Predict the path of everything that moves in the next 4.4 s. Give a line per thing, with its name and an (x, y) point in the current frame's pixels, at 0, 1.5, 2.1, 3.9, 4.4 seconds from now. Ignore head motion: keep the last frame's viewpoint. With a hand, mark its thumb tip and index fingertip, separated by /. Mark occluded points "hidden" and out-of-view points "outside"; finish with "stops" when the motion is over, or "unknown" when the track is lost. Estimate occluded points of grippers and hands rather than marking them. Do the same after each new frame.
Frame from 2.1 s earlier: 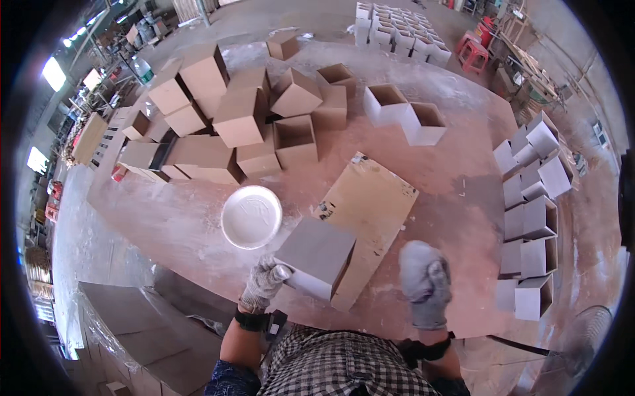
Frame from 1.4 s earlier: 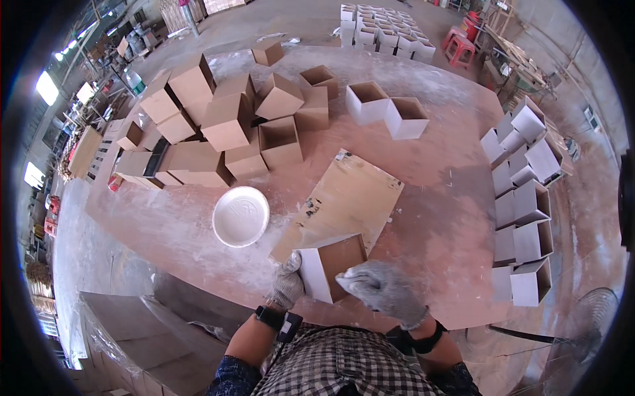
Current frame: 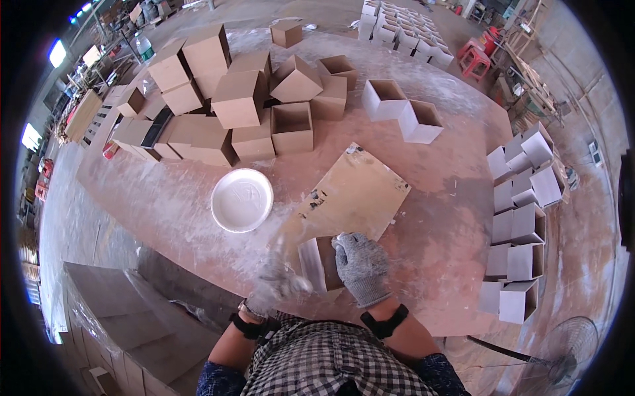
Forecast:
white-coated square box: (322, 263) (352, 262) (345, 262) (348, 261) (356, 258)
small putty scraper: (336, 243) (357, 237) hidden hidden hidden
left hand: (308, 269)/(294, 239) (350, 282)/(347, 238) (338, 285)/(340, 235) (335, 288)/(340, 235) (338, 290)/(343, 237)
right hand: (340, 247)/(342, 244) (360, 248)/(359, 242) (349, 259)/(350, 254) (361, 265)/(359, 258) (352, 290)/(348, 281)

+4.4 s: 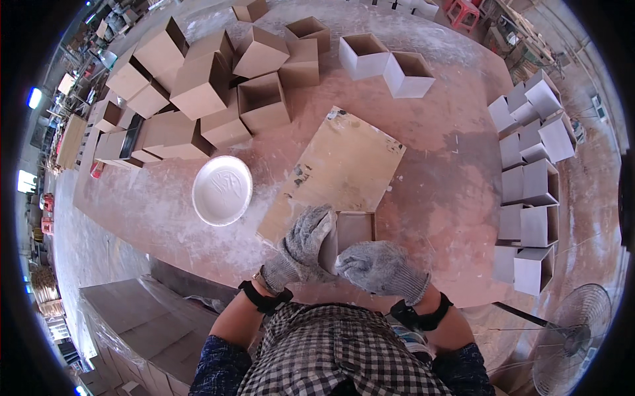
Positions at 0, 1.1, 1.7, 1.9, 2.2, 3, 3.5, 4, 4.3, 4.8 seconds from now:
white-coated square box: (347, 238) (346, 240) (344, 241) (343, 239) (344, 240) (354, 240) (351, 237) (336, 250) (330, 250) (329, 253)
small putty scraper: hidden hidden hidden hidden hidden hidden hidden (357, 225) (331, 233) (330, 232)
left hand: (334, 273)/(328, 217) (330, 268)/(326, 216) (334, 268)/(328, 214) (329, 267)/(323, 214) (332, 270)/(325, 213) (346, 271)/(342, 214) (340, 273)/(336, 218) (334, 271)/(313, 235) (324, 263)/(308, 236) (335, 280)/(305, 240)
right hand: (346, 274)/(340, 265) (376, 265)/(372, 262) (365, 275)/(356, 267) (374, 268)/(368, 261) (356, 225)/(355, 217) (370, 216)/(375, 210) (357, 256)/(356, 248) (360, 245)/(360, 226) (337, 258)/(330, 237) (342, 254)/(333, 233)

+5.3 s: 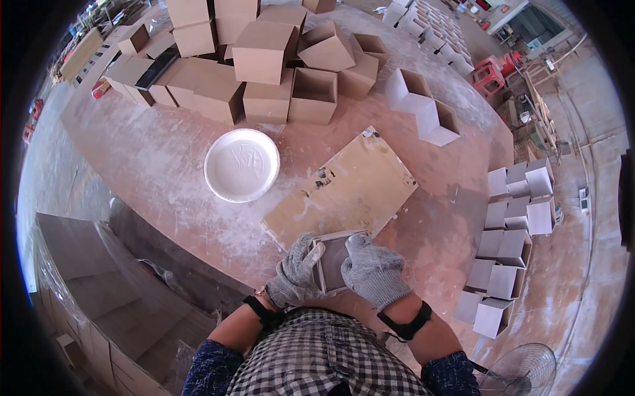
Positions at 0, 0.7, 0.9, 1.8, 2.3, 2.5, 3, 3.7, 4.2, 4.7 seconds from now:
small putty scraper: (349, 241) (356, 241) (358, 240) (358, 276) (358, 295) (404, 287) (342, 306) hidden hidden hidden
right hand: (350, 261)/(356, 249) (348, 292)/(352, 274) (348, 265)/(356, 248) (353, 283)/(359, 274) (342, 284)/(338, 273) (394, 261)/(388, 253) (331, 296)/(326, 285) (325, 250)/(325, 237) (363, 229)/(368, 228) (323, 274)/(324, 265)

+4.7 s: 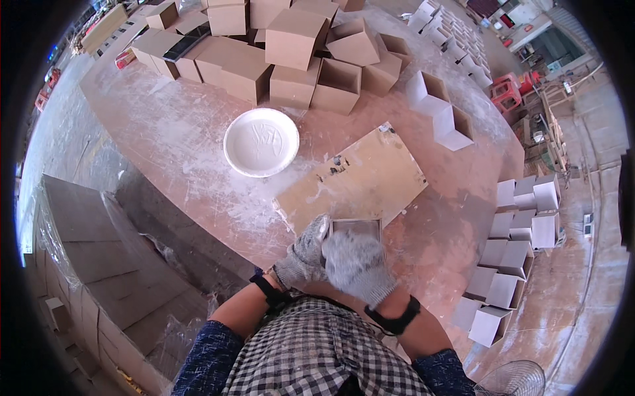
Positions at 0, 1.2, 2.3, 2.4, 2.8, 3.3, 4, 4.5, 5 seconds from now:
small putty scraper: hidden hidden (393, 239) (392, 243) hidden hidden hidden (410, 240) (392, 248)
right hand: (331, 256)/(334, 248) (339, 287)/(333, 275) (391, 216)/(390, 213) (389, 221)/(390, 220) (380, 249)/(380, 246) (379, 290)/(381, 289) (372, 211)/(375, 212) (406, 227)/(410, 223) (384, 230)/(389, 228)

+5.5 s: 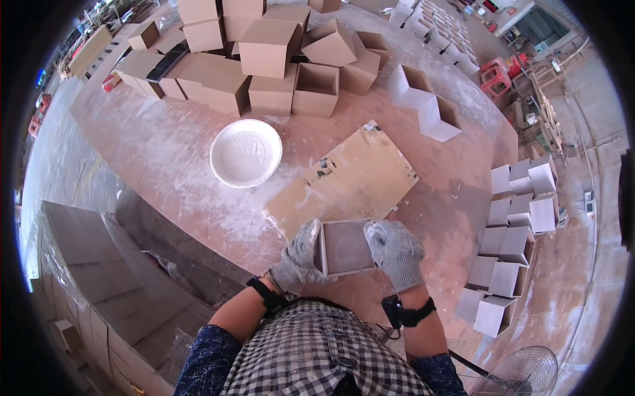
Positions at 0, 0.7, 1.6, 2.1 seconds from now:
white-coated square box: (347, 247) (345, 247) (345, 242) (347, 216)
left hand: (332, 280)/(320, 223) (333, 274)/(321, 222) (336, 272)/(327, 221) (338, 244)/(353, 208)
right hand: (373, 233)/(378, 235) (357, 237)/(362, 230) (353, 247)/(350, 249) (440, 284)/(436, 283)

